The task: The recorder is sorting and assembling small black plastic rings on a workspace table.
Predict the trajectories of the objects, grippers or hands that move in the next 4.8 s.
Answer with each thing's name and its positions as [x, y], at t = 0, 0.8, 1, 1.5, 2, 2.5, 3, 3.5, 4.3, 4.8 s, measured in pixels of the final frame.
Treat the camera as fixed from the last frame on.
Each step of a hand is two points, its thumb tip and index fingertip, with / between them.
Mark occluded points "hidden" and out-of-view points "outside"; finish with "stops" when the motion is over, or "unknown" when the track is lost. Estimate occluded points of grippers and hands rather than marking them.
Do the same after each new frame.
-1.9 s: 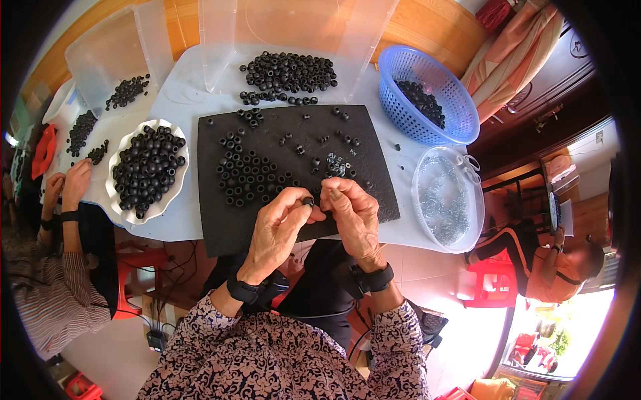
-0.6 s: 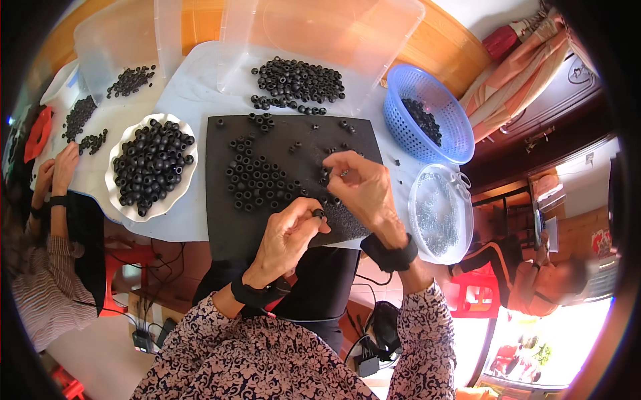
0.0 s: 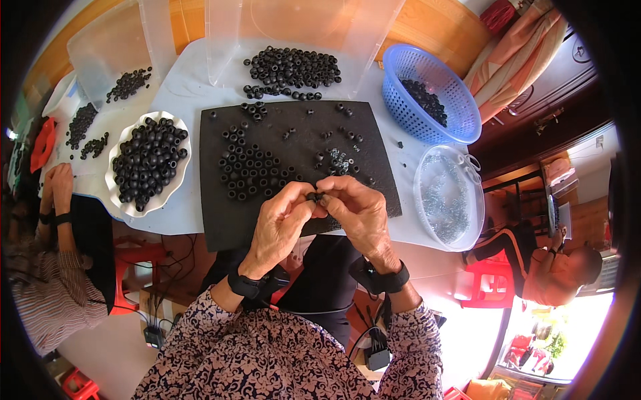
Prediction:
small black plastic ring: [312, 197] [312, 197] [313, 196] [315, 196] [319, 196] [450, 110] hidden hidden hidden hidden
small black plastic ring: [350, 135] [350, 135] [350, 135] [350, 135] [350, 135] [350, 135] [348, 134] [346, 132] [311, 195] [313, 200]
right hand: [327, 200]/[319, 190] [317, 202]/[316, 188] [317, 209]/[318, 186] [315, 203]/[319, 182] [315, 205]/[320, 186] [442, 114]/[450, 104] [341, 133]/[332, 127] [355, 141]/[346, 125] [324, 202]/[319, 191] [352, 160]/[345, 152]

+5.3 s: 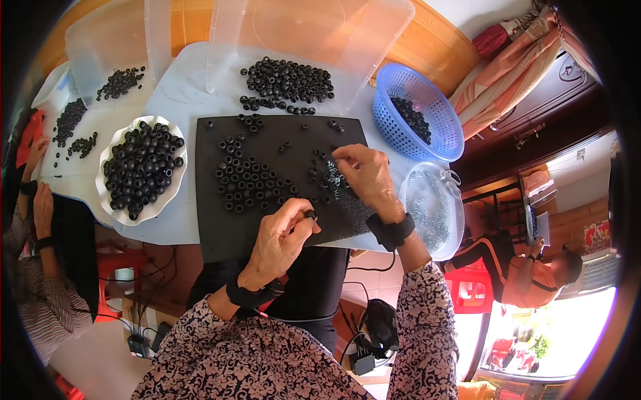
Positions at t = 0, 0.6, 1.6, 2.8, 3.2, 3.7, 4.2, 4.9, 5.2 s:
tiny silver metal clip: hidden hidden hidden hidden [317, 153] [327, 193] [311, 208] hidden hidden
right hand: [343, 161]/[338, 155] [348, 163]/[344, 157] [329, 162]/[325, 154] [313, 215]/[311, 208] [331, 158]/[327, 153] [331, 193]/[329, 186] [321, 213]/[312, 204] [314, 213]/[309, 201] [306, 223]/[308, 201]

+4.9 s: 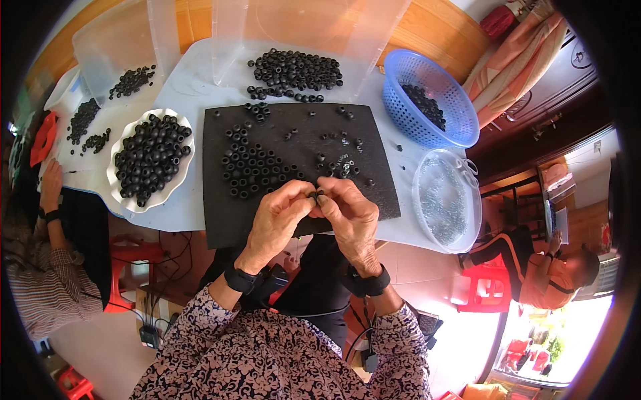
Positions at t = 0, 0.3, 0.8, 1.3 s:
right hand: [321, 200]/[317, 188] [314, 210]/[315, 187] [311, 209]/[316, 191] [315, 205]/[321, 187]

